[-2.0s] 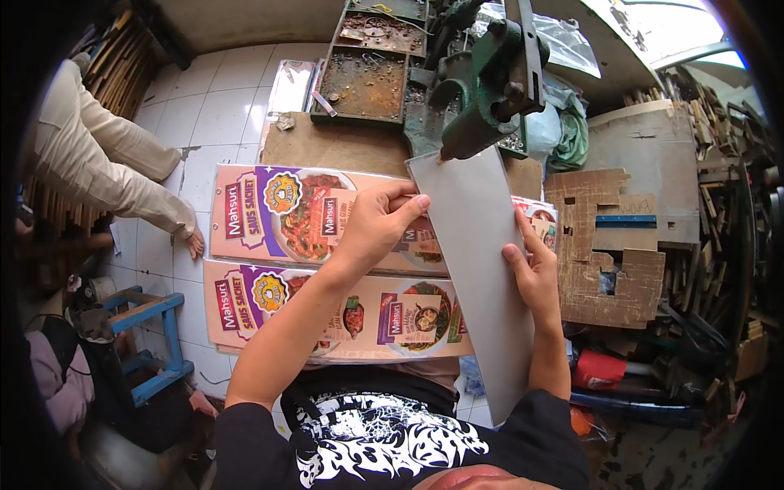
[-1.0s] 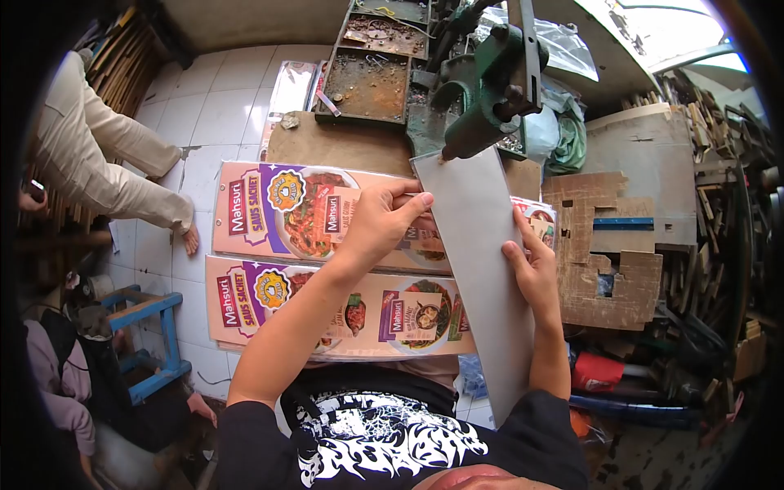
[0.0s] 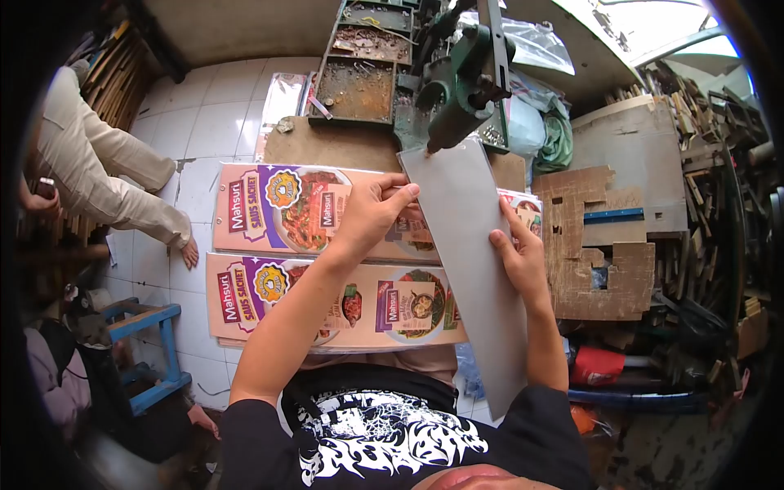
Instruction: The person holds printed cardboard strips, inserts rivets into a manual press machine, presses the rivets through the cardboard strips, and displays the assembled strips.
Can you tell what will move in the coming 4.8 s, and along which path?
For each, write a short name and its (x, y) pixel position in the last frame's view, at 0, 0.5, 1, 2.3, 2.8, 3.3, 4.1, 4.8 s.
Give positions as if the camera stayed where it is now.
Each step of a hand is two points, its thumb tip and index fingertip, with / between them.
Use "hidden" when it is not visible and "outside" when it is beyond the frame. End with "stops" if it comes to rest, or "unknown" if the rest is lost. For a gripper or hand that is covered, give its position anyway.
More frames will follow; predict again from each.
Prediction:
printed Mahsuri cardboard strip: (469, 255) (542, 266) (521, 285) (425, 310) (378, 317) (402, 227) (400, 222) (390, 219)
left hand: (414, 188)/(418, 185) (394, 207)/(414, 193) (393, 208)/(411, 192) (333, 304)/(352, 274) (212, 335)/(214, 313) (238, 274)/(242, 283) (234, 241)/(215, 231) (456, 394)/(487, 374)
right hand: (494, 233)/(503, 200) (548, 272)/(519, 267) (552, 281)/(498, 318) (559, 313)/(530, 293) (566, 336)/(551, 319) (563, 255)/(568, 239) (535, 245)/(545, 234) (534, 247)/(541, 232)

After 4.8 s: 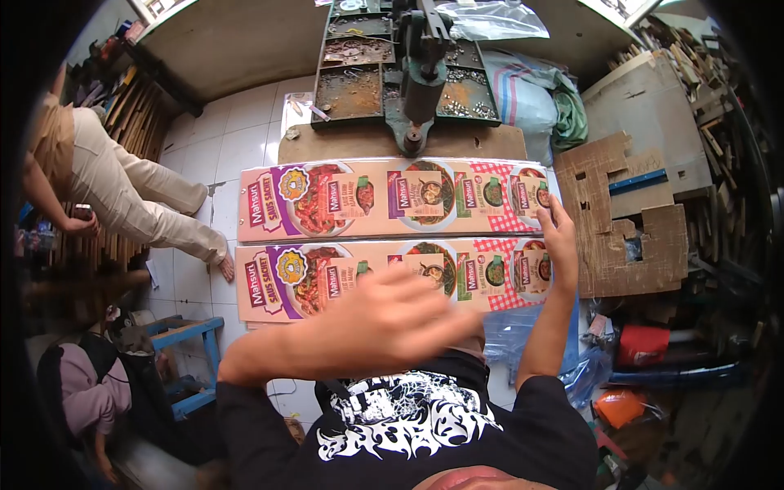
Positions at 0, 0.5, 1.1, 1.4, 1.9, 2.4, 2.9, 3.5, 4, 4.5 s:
left hand: (442, 338)/(468, 313) outside outside (372, 260)/(374, 241) (255, 228)/(236, 219) (251, 227)/(239, 222) (242, 237)/(236, 236) (236, 241)/(222, 235) (388, 186)/(385, 172) (385, 186)/(384, 178)
right hand: (540, 209)/(548, 196) (499, 218)/(515, 188) (500, 241)/(508, 217) (553, 251)/(564, 238) (553, 233)/(557, 221) (546, 226)/(552, 216) (545, 239)/(552, 228) (615, 238)/(585, 263) (580, 206)/(554, 243) (560, 192)/(537, 225)

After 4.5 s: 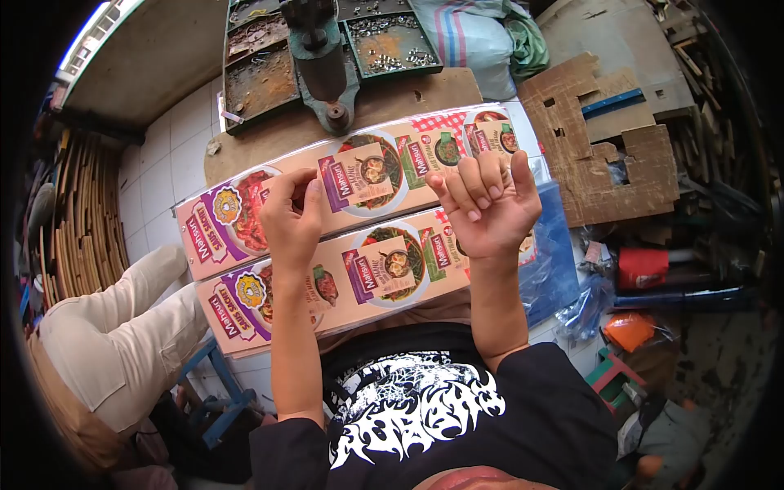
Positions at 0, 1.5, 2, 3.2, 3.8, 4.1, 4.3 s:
right hand: (527, 148)/(502, 196) (396, 315)/(394, 301) (674, 405)/(594, 414) (549, 256)/(500, 375) (395, 98)/(398, 92) (376, 47)/(382, 42) (374, 49)/(373, 45)

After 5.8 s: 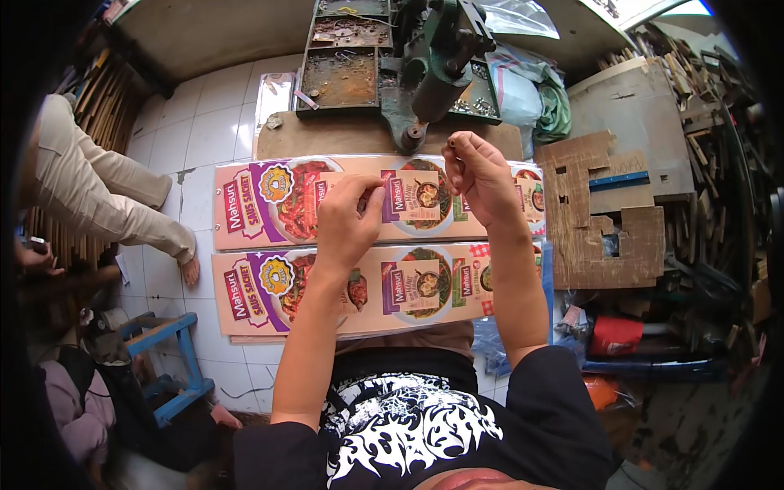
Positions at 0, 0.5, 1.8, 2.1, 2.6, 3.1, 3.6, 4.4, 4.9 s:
small metal rivet: (452, 143) (429, 126) (435, 129) (434, 131) (434, 129) (428, 127) (420, 127) (421, 124) hidden
right hand: (466, 136)/(451, 143) (435, 130)/(430, 128) (446, 124)/(436, 133) (446, 126)/(435, 136) (454, 126)/(437, 129) (448, 144)/(433, 126) (429, 155)/(424, 129) (432, 161)/(425, 131) (535, 234)/(534, 229)

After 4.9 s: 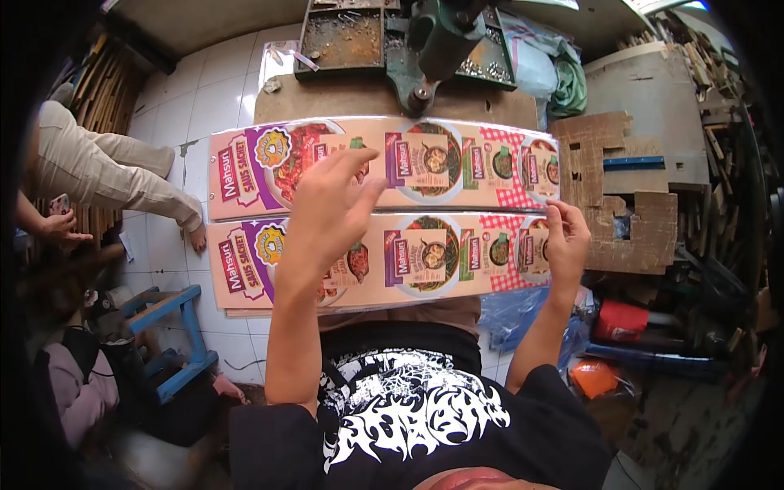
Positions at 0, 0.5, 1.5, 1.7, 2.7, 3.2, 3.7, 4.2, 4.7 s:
printed Mahsuri cardboard strip: (386, 257) (390, 257) (395, 259) (395, 258) (424, 245) (384, 237) (421, 229) (472, 240) (464, 242)
left hand: (380, 184)/(376, 159) (220, 263)/(206, 254) (207, 264)/(207, 260) (203, 267)/(201, 261) (262, 230)/(265, 210) (136, 274)/(193, 184) (287, 200)/(279, 164) (307, 161)/(315, 166) (123, 308)/(205, 319)
right hand: (549, 208)/(548, 203) (551, 244)/(558, 239) (556, 247)/(559, 241) (559, 247)/(560, 243) (598, 269)/(594, 266) (637, 299)/(638, 285) (595, 268)/(588, 242) (528, 268)/(529, 241) (525, 275)/(528, 247)

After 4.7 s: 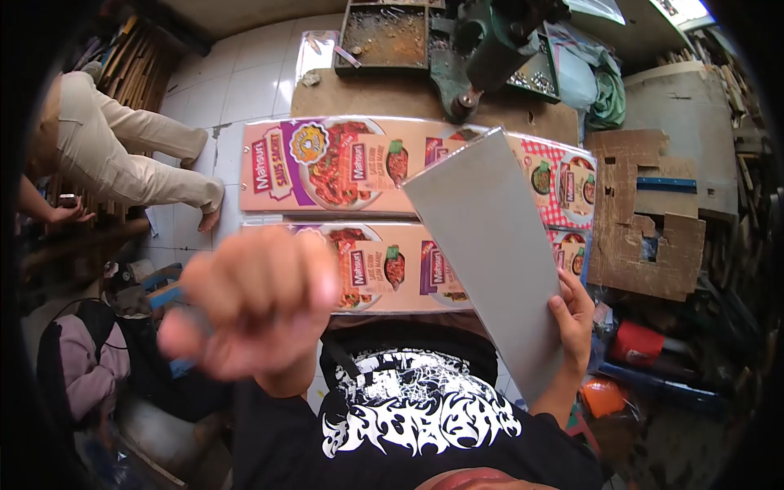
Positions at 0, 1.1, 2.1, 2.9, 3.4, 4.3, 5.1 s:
printed Mahsuri cardboard strip: (496, 257) (498, 269) (487, 210) (483, 204) (484, 203) (484, 207) (485, 216)
left hand: (149, 328)/(234, 336) outside (415, 141)/(414, 122) (411, 138)/(411, 121) (414, 136)/(414, 117) (414, 135)/(408, 107) (415, 135)/(408, 110)
right hand: (552, 297)/(558, 268) (550, 306)/(556, 276) (544, 263)/(554, 233) stops

